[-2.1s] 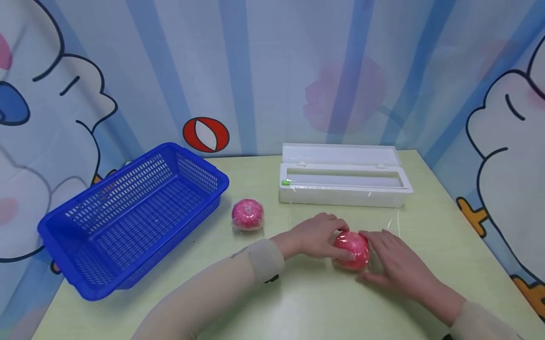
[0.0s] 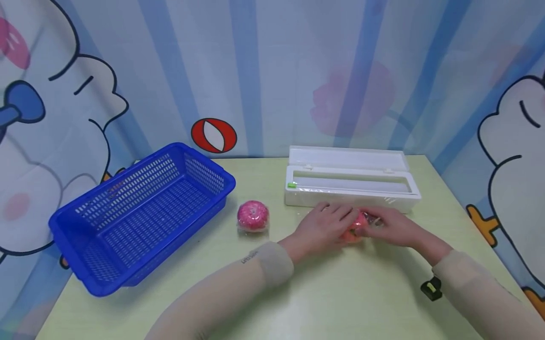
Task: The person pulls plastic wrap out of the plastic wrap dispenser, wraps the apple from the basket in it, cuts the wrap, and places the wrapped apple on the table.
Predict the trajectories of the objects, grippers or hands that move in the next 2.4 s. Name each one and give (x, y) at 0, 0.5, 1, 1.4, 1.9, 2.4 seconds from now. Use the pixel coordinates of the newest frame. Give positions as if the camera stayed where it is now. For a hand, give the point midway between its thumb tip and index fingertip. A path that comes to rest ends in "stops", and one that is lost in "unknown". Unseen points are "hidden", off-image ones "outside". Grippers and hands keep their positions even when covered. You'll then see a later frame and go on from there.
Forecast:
red apple: (355, 227) (357, 223) (357, 218) (357, 209) (362, 191) hidden
sheet of clear plastic wrap: (364, 207) (364, 204) (358, 202) (356, 200) (356, 192) hidden
left hand: (348, 223) (349, 218) (347, 213) (348, 203) (349, 192) unknown
right hand: (347, 217) (350, 212) (354, 212) (348, 208) (352, 192) unknown

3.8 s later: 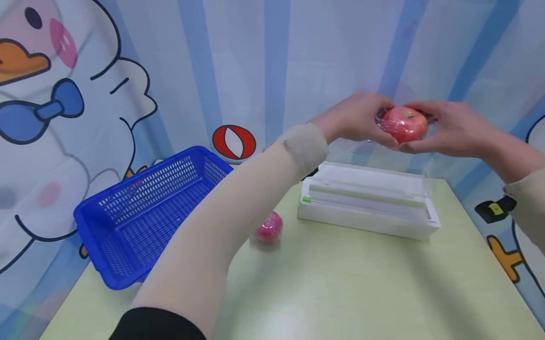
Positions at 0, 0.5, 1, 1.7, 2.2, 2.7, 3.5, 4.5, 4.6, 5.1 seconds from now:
red apple: (404, 126) (396, 198) (377, 253) (366, 258) stops
sheet of clear plastic wrap: (387, 152) (394, 207) (380, 249) (371, 242) (370, 240) (377, 244) (378, 247) (385, 244) (361, 250) (361, 250)
left hand: (386, 139) (377, 202) (355, 241) (323, 252) (314, 256) (314, 253) (302, 253) (350, 243) (344, 236) (320, 220)
right hand: (391, 135) (384, 200) (364, 249) (357, 251) (358, 253) (382, 268) (395, 274) (382, 250) (374, 239) (326, 197)

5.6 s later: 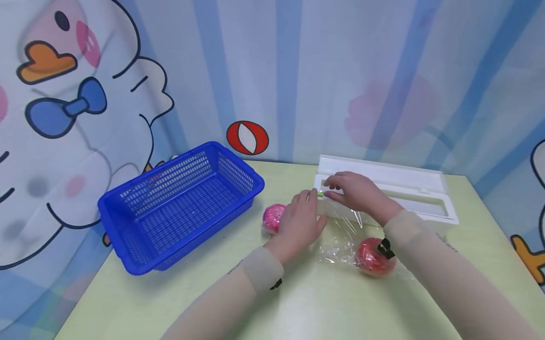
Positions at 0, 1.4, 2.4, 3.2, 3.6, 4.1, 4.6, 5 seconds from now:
right hand: (321, 189) (317, 194) (327, 196) (334, 197) (328, 196) (330, 196) (344, 199) (368, 204)

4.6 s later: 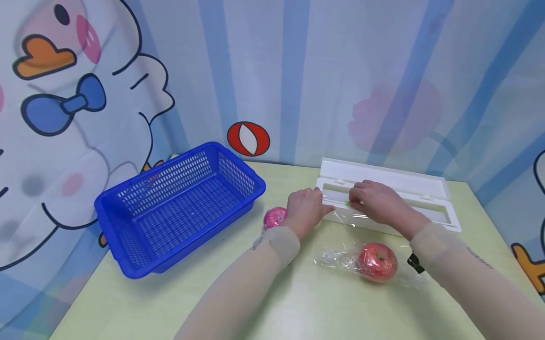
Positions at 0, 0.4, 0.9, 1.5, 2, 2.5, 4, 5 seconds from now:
left hand: (320, 203) (320, 203) (320, 203) (320, 202) (320, 203) (320, 203) (331, 210) (330, 219)
right hand: (346, 203) (370, 208) (387, 212) (414, 218) (438, 223) (436, 224) (425, 228) (438, 249)

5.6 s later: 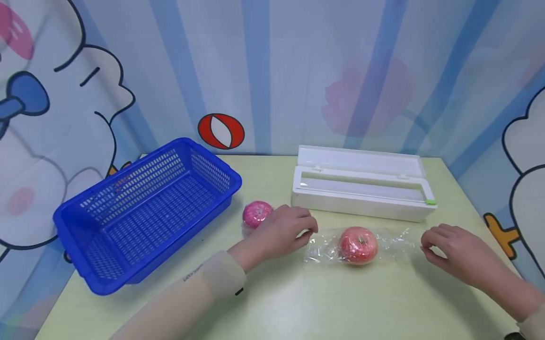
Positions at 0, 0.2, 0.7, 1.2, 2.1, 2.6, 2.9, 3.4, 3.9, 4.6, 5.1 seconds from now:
red apple: (359, 246) (359, 246) (359, 246) (361, 245) (365, 244) (357, 237) (349, 229) (348, 223) (347, 219) (338, 215) (343, 224)
sheet of clear plastic wrap: (359, 246) (359, 246) (359, 246) (362, 245) (366, 243) (356, 236) (347, 229) (345, 225) (347, 220) (336, 217) (341, 225)
left hand: (310, 229) (308, 235) (308, 240) (348, 224) (355, 236) (347, 233) (342, 226) (339, 223) (340, 216) (331, 214) (336, 221)
right hand: (412, 246) (406, 251) (406, 256) (370, 231) (359, 230) (353, 223) (348, 216) (350, 210) (353, 208) (357, 210) (349, 212)

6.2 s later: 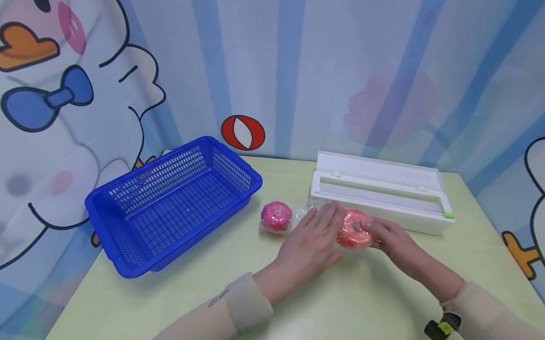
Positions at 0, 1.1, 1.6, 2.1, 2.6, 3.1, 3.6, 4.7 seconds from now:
red apple: (354, 230) (347, 213) (344, 213) (339, 218) (339, 216) (335, 216) (331, 213) (316, 221)
sheet of clear plastic wrap: (349, 228) (345, 213) (342, 213) (338, 218) (337, 217) (333, 217) (329, 214) (315, 222)
left hand: (338, 228) (325, 202) (326, 202) (323, 202) (323, 201) (311, 200) (311, 198) (299, 202)
right hand: (352, 218) (346, 203) (344, 204) (338, 206) (334, 210) (329, 212) (326, 210) (312, 216)

